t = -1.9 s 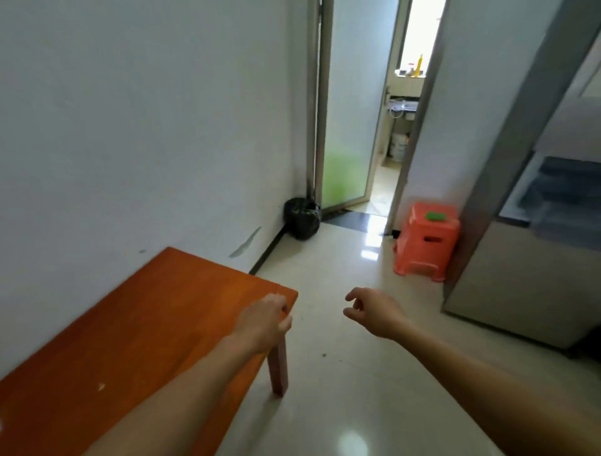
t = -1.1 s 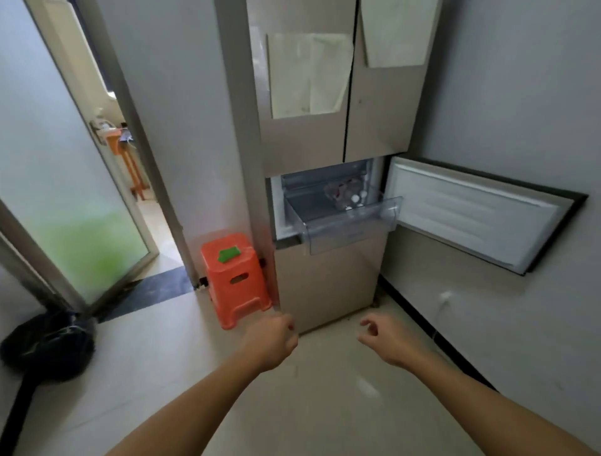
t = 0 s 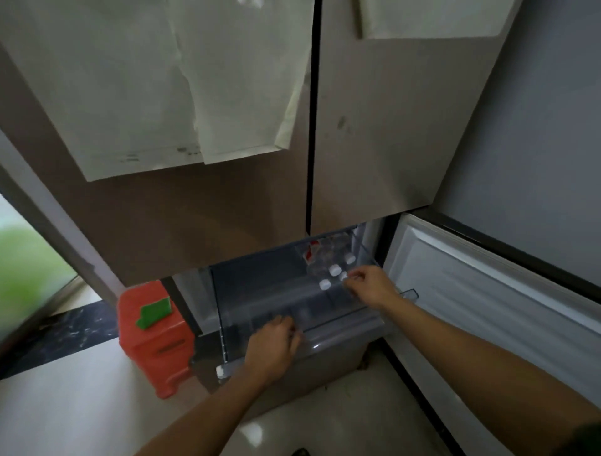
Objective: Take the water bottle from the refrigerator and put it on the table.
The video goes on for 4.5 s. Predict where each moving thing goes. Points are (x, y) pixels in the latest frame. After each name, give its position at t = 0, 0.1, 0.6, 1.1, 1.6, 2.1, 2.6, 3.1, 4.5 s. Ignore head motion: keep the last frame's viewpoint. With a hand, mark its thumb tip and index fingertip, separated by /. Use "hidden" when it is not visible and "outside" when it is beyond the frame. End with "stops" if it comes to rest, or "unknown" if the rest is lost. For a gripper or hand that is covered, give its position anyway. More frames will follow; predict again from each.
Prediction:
clear water bottle with red label: (326, 256) (326, 256) (326, 258) (358, 262) (383, 280) (377, 283) (373, 282) (251, 425) hidden
clear water bottle with red label: (316, 263) (316, 263) (316, 263) (316, 263) (317, 265) (302, 261) (302, 285) outside hidden
left hand: (300, 329)/(295, 332) (301, 324)/(294, 335) (296, 322)/(290, 333) (288, 307)/(290, 315) (331, 275)/(318, 284) (304, 267)/(293, 267) (280, 272)/(278, 281) outside unknown
right hand: (345, 280)/(346, 283) (343, 270)/(344, 277) (323, 260)/(324, 265) (385, 250)/(381, 252) (394, 263)/(392, 261) (380, 264)/(387, 258) (376, 255)/(381, 253) (231, 400)/(244, 361) unknown

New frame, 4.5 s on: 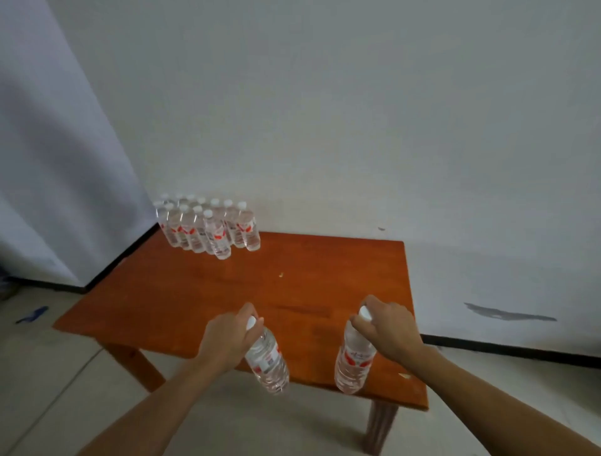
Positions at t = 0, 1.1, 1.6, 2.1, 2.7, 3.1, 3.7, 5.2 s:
clear water bottle with red label: (355, 355) (267, 234) (262, 231) stops
clear water bottle with red label: (267, 358) (228, 233) (228, 235) stops
left hand: (264, 315)/(255, 318) (228, 213)/(231, 212) (225, 215)/(233, 210) (230, 205)/(236, 202) (309, 295)/(318, 292) (463, 436)/(477, 430) unknown
right hand: (349, 313)/(363, 313) (261, 207)/(269, 208) (249, 208)/(257, 209) (261, 223)/(273, 218) (343, 337)/(364, 338) outside unknown

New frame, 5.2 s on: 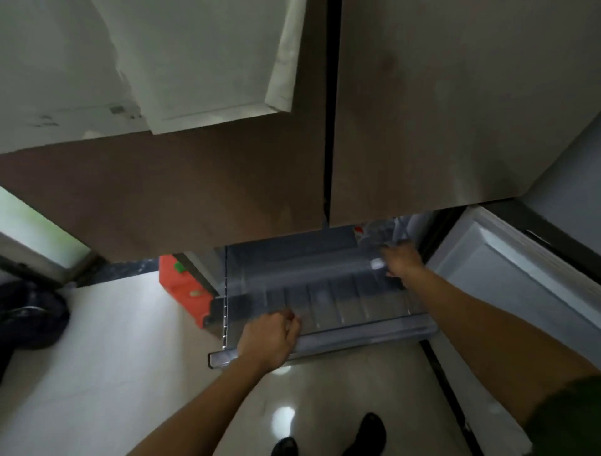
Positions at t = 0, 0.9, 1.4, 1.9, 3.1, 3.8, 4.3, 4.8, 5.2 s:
clear water bottle with red label: (393, 235) (416, 278) (441, 277) (451, 278) outside hidden hidden hidden hidden
clear water bottle with red label: (368, 242) (368, 242) (369, 239) (361, 247) outside hidden hidden hidden hidden
left hand: (300, 315)/(292, 325) (327, 287)/(321, 298) (376, 253)/(373, 256) (367, 254)/(359, 253) outside unknown
right hand: (377, 244)/(385, 252) (437, 260)/(434, 262) (433, 278)/(435, 274) (430, 279)/(438, 267) outside unknown

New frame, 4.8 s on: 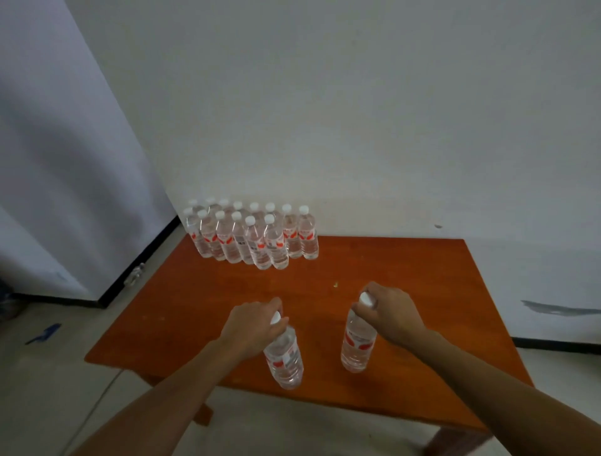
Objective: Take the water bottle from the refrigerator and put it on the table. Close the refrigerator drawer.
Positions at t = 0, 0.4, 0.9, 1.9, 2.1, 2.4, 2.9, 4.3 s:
clear water bottle with red label: (359, 337) (332, 247) (317, 224) hidden hidden hidden hidden hidden
clear water bottle with red label: (284, 354) (289, 259) (290, 235) (291, 242) (291, 242) hidden hidden hidden
left hand: (291, 314)/(281, 313) (295, 241)/(291, 239) (297, 220)/(301, 211) (352, 243)/(354, 243) (413, 330)/(407, 328) outside unknown
right hand: (351, 301)/(361, 299) (329, 229)/(334, 230) (314, 214)/(319, 211) (393, 277)/(408, 273) (473, 406)/(502, 407) outside unknown

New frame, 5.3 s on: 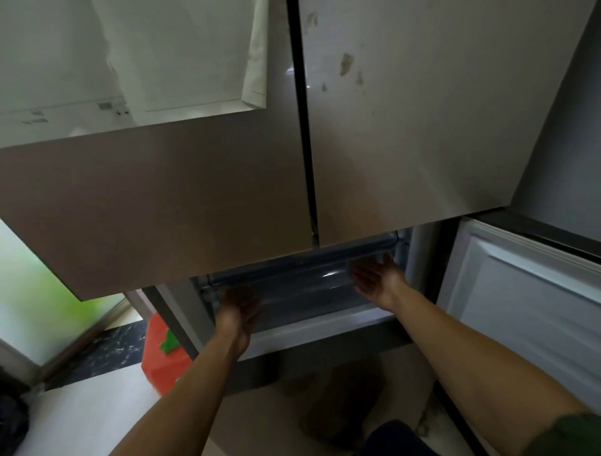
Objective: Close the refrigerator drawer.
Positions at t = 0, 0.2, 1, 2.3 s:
clear plastic refrigerator drawer: (305, 290) (307, 290) (280, 281) (280, 281)
refrigerator compartment door with white lining: (531, 315) (531, 315) outside (322, 349)
left hand: (236, 293)/(251, 289) (244, 292)/(257, 292) (431, 379)/(433, 389) (73, 363)/(100, 357)
right hand: (380, 253)/(357, 261) (380, 260)/(368, 269) outside (310, 314)/(328, 296)

